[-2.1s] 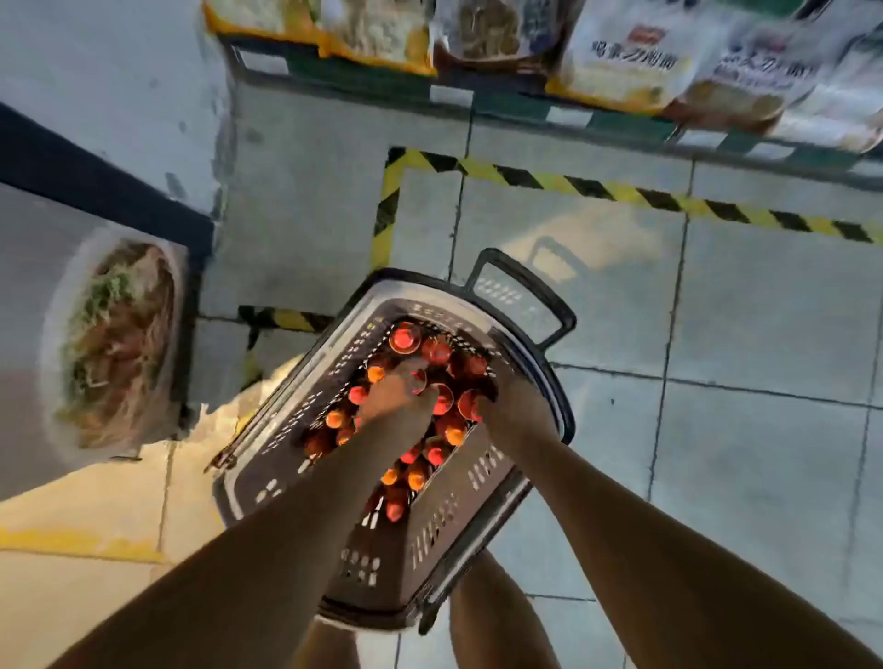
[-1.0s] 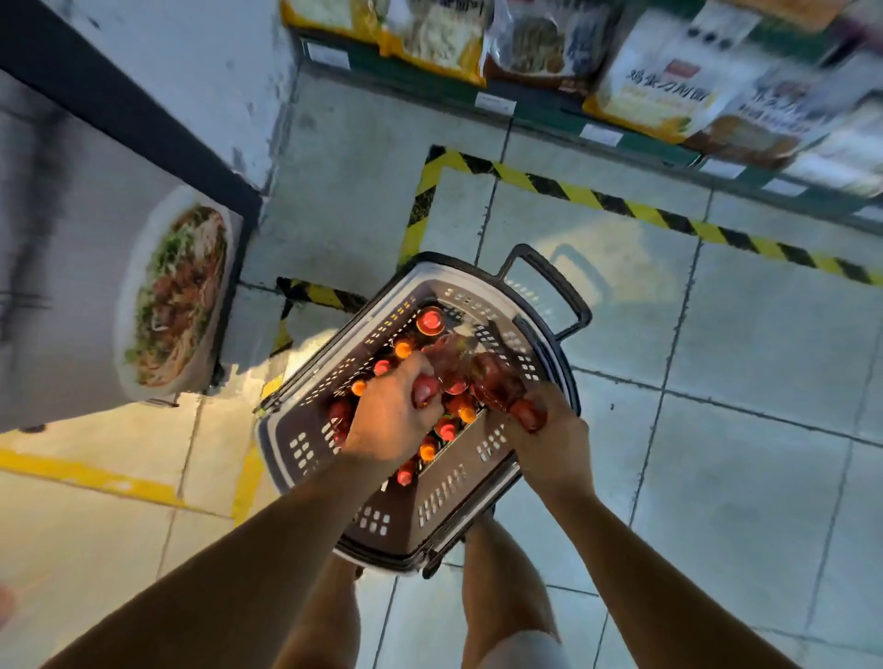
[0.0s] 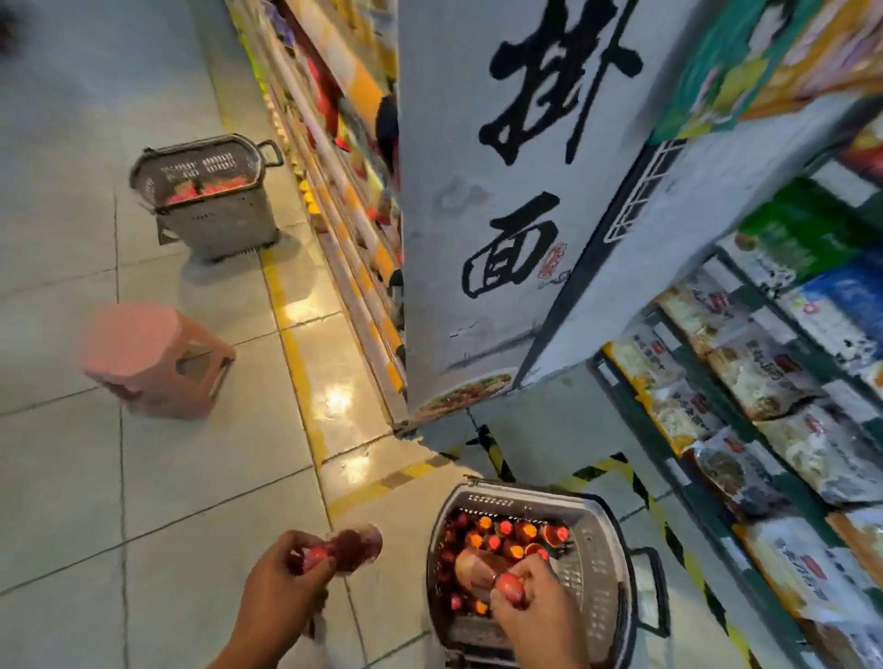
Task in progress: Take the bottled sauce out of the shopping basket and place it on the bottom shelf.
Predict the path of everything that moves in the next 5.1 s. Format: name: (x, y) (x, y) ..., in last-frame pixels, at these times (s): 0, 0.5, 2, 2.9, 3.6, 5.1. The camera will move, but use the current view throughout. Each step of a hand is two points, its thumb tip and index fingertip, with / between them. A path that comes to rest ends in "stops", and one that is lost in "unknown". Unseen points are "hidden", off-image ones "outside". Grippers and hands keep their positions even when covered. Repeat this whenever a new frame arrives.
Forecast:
red-capped sauce bottle: (345, 550) (149, 459) (335, 343) (371, 358) (345, 336) hidden
red-capped sauce bottle: (487, 575) (311, 466) (359, 371) (383, 383) (348, 347) hidden
left hand: (328, 573)/(324, 561) (174, 491)/(171, 476) (353, 361)/(350, 354) (389, 365)/(394, 358) (289, 378)/(300, 375) (447, 574)/(454, 577)
right hand: (496, 598)/(513, 594) (322, 502)/(337, 501) (369, 385)/(376, 388) (393, 385)/(397, 390) (323, 418)/(342, 408) outside

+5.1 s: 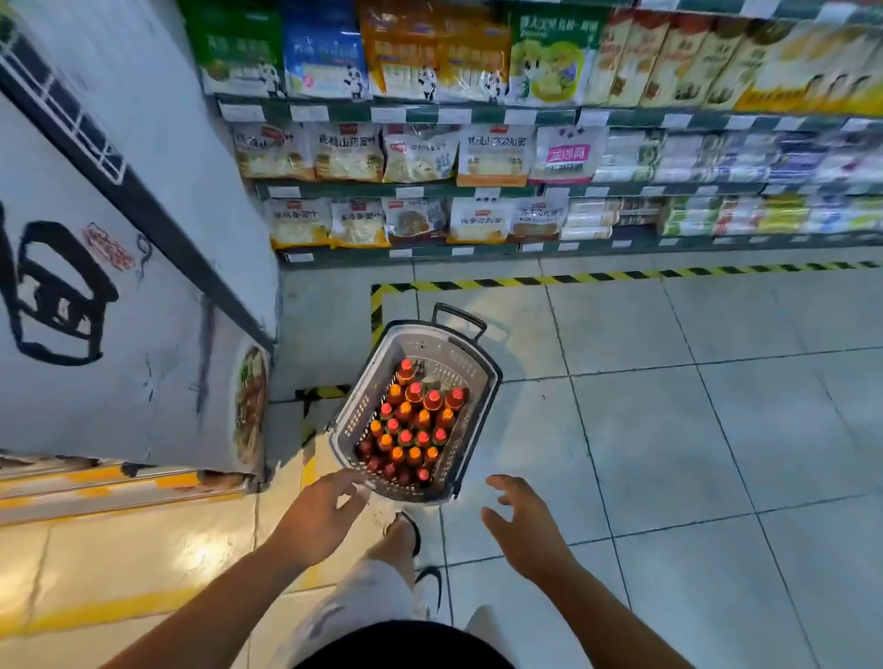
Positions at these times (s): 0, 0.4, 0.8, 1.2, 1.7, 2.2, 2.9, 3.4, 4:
red-capped sauce bottle with orange label: (433, 400) (433, 400) (433, 400) (433, 400) (439, 396) (433, 385) (424, 430) outside outside
red-capped sauce bottle with orange label: (455, 397) (455, 397) (455, 397) (455, 397) (452, 399) (454, 368) (492, 352) (393, 451) outside
left hand: (366, 493)/(372, 486) (405, 392)/(402, 396) (406, 363)/(401, 369) (435, 389)/(430, 387) (438, 391)/(437, 390) (435, 387)/(436, 380) (450, 439)/(434, 416) outside outside
right hand: (483, 508)/(486, 481) (492, 414)/(494, 400) (453, 384)/(451, 375) (456, 374)/(451, 370) (456, 400)/(448, 399) (459, 374)/(455, 373) (510, 359)/(492, 346) (410, 457)/(387, 447) outside

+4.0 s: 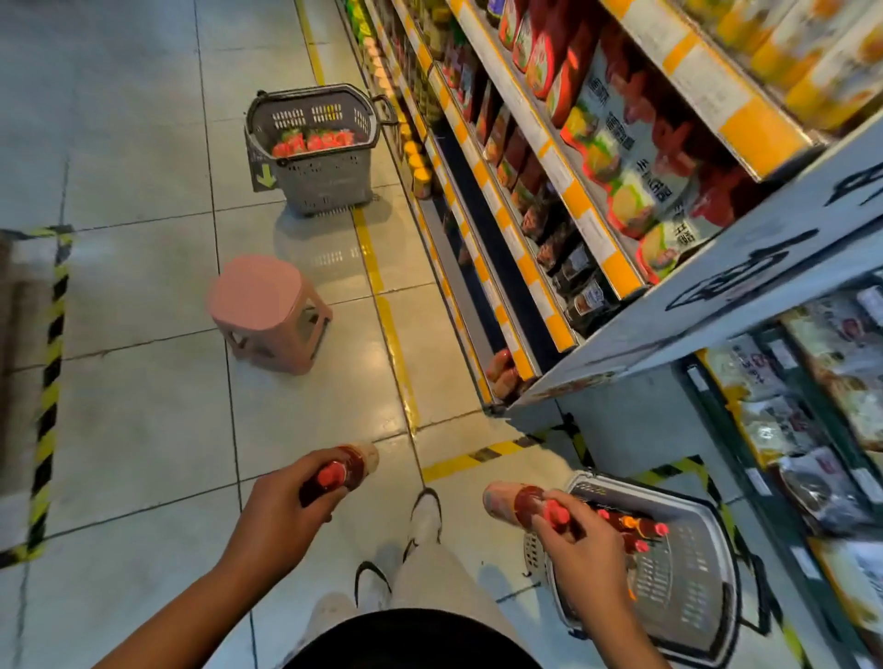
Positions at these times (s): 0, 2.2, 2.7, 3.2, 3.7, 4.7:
red-capped sauce bottle with orange label: (346, 468) (479, 295) (483, 298) (487, 302) (487, 302) hidden
red-capped sauce bottle with orange label: (523, 506) hidden hidden (492, 318) (492, 318) hidden
left hand: (346, 496)/(352, 458) (477, 303)/(476, 300) unknown

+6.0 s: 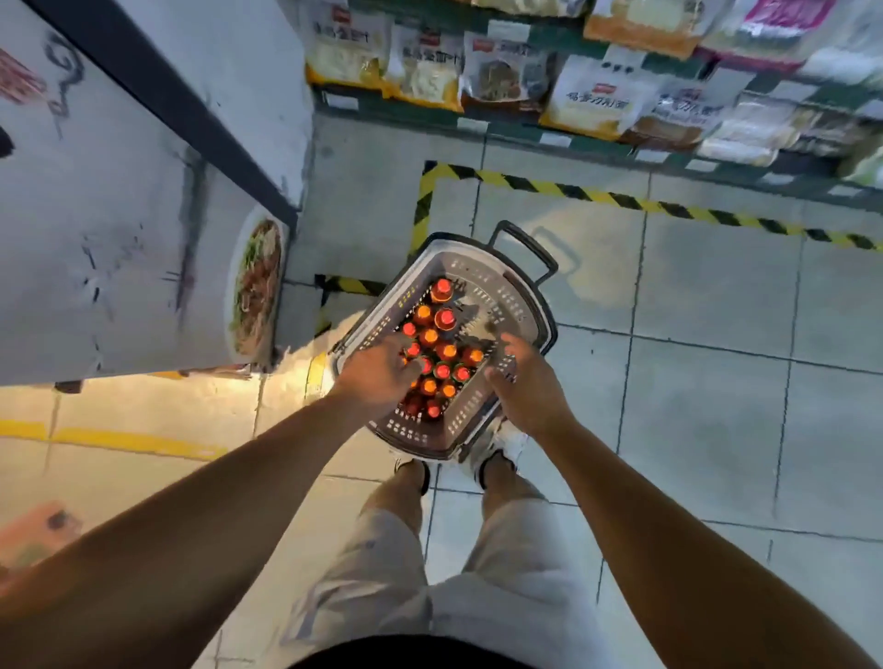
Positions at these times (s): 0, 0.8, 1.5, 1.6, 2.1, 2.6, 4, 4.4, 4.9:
red-capped sauce bottle with orange label: (446, 319) (446, 315) (446, 324) (445, 328) (444, 359) (464, 429) outside outside outside
red-capped sauce bottle with orange label: (441, 290) (442, 290) (451, 297) (456, 299) (494, 323) (575, 323) outside outside outside
left hand: (422, 359)/(409, 342) (455, 317)/(443, 315) (455, 329)/(451, 321) (457, 337)/(453, 327) (467, 379)/(459, 359) (484, 457)/(479, 429) outside outside outside
right hand: (488, 369)/(500, 337) (450, 299)/(443, 282) (457, 300)/(451, 293) (465, 304)/(461, 296) (517, 332)/(511, 319) (602, 339)/(595, 317) outside outside outside

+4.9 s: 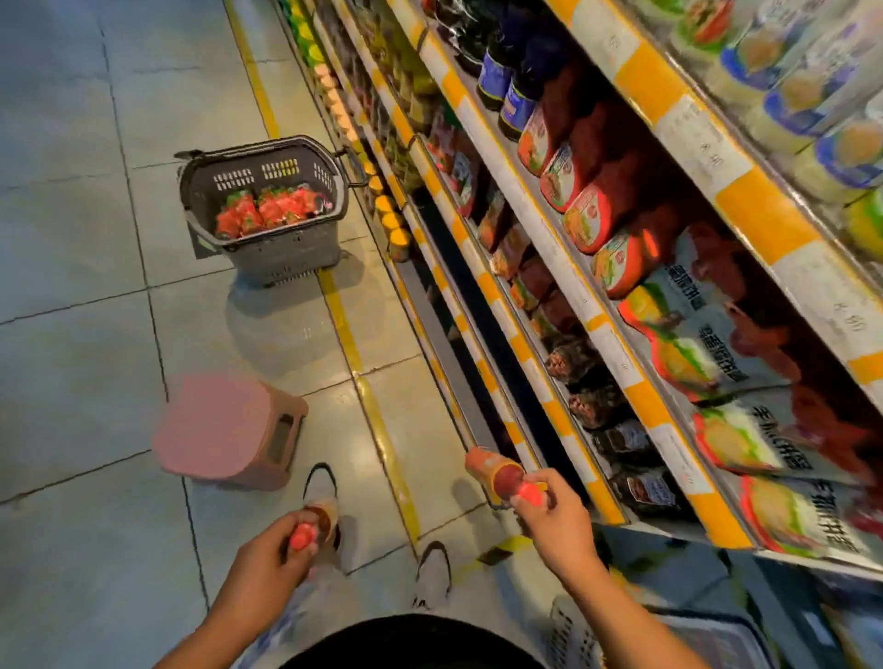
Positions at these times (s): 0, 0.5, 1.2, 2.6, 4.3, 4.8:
red-capped sauce bottle with orange label: (315, 524) (346, 401) (456, 405) (483, 409) hidden hidden
red-capped sauce bottle with orange label: (502, 477) (448, 443) (481, 435) (490, 426) hidden hidden
left hand: (312, 545)/(324, 530) (350, 430)/(359, 418) (456, 415)/(461, 409) (447, 445)/(447, 438) outside unknown
right hand: (516, 502)/(522, 489) (463, 471)/(469, 464) (493, 449)/(499, 452) (470, 479)/(473, 466) outside outside

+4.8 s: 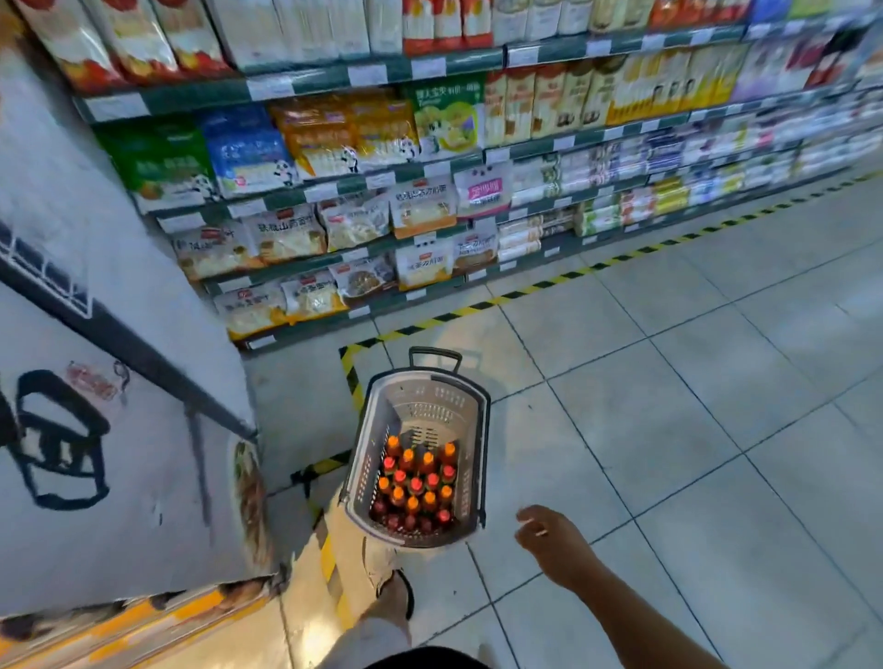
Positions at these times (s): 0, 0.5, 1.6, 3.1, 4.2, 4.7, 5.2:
orange-capped sauce bottle: (428, 462) (428, 462) (431, 458) (410, 472) hidden hidden hidden
orange-capped sauce bottle: (448, 454) (448, 454) (443, 453) (498, 411) hidden hidden hidden
right hand: (522, 541)/(519, 530) (521, 505)/(522, 504) (446, 458)/(443, 451) (515, 414)/(512, 400) unknown

